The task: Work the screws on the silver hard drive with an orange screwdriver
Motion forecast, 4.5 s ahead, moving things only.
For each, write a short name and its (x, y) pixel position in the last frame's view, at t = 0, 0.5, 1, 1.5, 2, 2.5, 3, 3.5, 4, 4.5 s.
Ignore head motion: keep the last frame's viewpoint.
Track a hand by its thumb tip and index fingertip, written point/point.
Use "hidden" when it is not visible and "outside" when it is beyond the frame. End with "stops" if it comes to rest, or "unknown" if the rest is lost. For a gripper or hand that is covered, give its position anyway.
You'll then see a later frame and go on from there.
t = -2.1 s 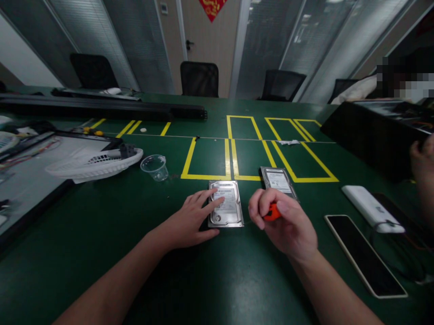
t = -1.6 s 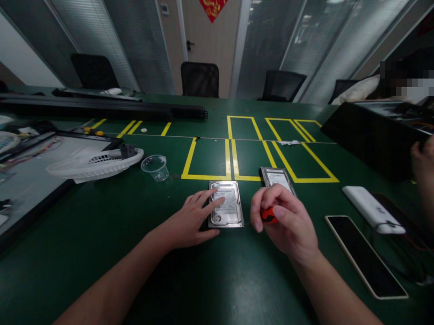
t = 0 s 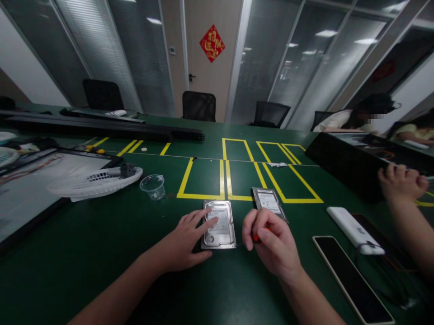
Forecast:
orange-handled screwdriver: (257, 237) (263, 236) (255, 237) (260, 232) (258, 230) (258, 227) (260, 227) (260, 227) (258, 231) (256, 228)
right hand: (258, 229)/(258, 237) (269, 223)/(255, 246) (258, 228)/(256, 233) (264, 220)/(250, 238) (258, 224)/(257, 229) (262, 220)/(251, 231) (267, 217)/(250, 229) (256, 222)/(256, 227) (266, 220)/(249, 237) (260, 220)/(253, 226)

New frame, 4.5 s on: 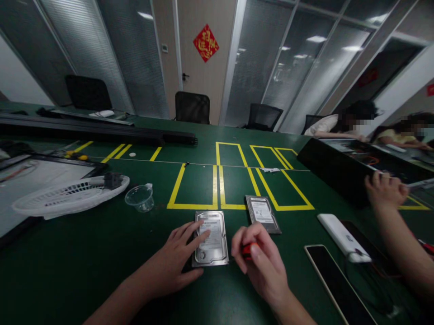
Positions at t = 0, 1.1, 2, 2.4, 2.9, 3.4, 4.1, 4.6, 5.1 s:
right hand: (252, 242)/(245, 248) (251, 241)/(239, 251) (244, 251)/(244, 249) (254, 240)/(239, 253) (255, 241)/(241, 247) (242, 249)/(247, 249) (248, 247)/(244, 248) (243, 252)/(244, 250) (250, 252)/(244, 258)

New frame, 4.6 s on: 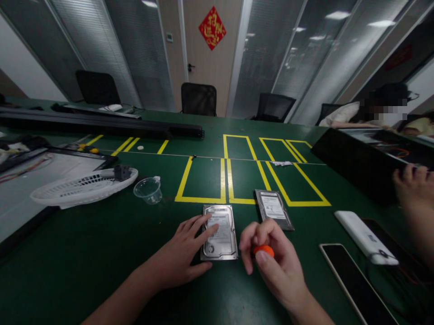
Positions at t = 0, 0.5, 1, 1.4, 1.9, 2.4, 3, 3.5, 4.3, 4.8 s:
orange-handled screwdriver: (262, 252) (262, 255) (265, 254) (263, 254) (264, 254) (266, 259) (266, 255) (264, 257) (263, 257) (265, 262)
right hand: (257, 250)/(258, 249) (265, 252)/(257, 257) (271, 241)/(254, 261) (265, 246)/(257, 253) (259, 254)/(262, 253) (269, 248)/(257, 268) (272, 241)/(251, 264) (261, 257)/(263, 254) (261, 257)/(263, 254) (267, 251)/(254, 275)

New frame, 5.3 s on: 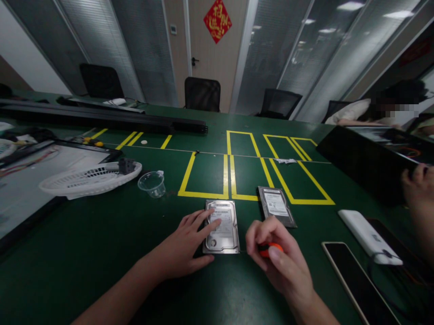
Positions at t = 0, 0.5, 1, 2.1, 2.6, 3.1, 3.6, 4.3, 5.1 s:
orange-handled screwdriver: (269, 250) (268, 249) (273, 254) (269, 254) (271, 249) (274, 251) (266, 255) (271, 259) (269, 260)
right hand: (271, 248)/(261, 248) (267, 248)/(265, 250) (280, 242)/(257, 268) (266, 255)/(264, 255) (279, 243)/(259, 264) (262, 248)/(267, 249) (270, 251)/(259, 261) (276, 255)/(258, 278) (274, 261)/(252, 276)

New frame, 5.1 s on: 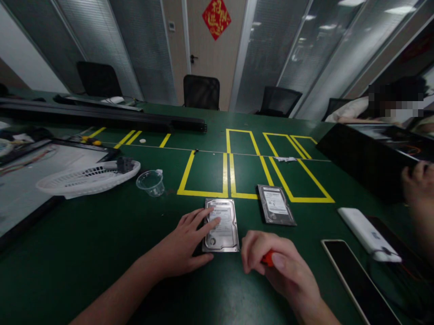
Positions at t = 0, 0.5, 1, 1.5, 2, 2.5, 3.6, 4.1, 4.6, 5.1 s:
right hand: (273, 260)/(251, 275) (257, 261)/(263, 263) (269, 262)/(250, 280) (261, 255)/(264, 256) (264, 268)/(250, 271) (260, 264)/(260, 264) (272, 260)/(254, 279) (258, 264)/(261, 261) (260, 271)/(254, 271) (272, 265)/(250, 274)

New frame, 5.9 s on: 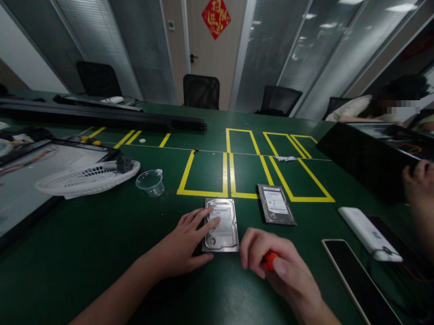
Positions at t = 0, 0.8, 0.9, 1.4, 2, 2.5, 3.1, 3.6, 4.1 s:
orange-handled screwdriver: (269, 261) (269, 261) (270, 262) (269, 261) (267, 262) (268, 260) (268, 251) (268, 256) (273, 252)
right hand: (273, 267)/(252, 276) (272, 265)/(251, 274) (274, 262)/(249, 280) (255, 266)/(262, 264) (258, 268)/(257, 267) (274, 259)/(250, 272) (267, 257)/(259, 252) (265, 259)/(260, 259) (282, 245)/(260, 255)

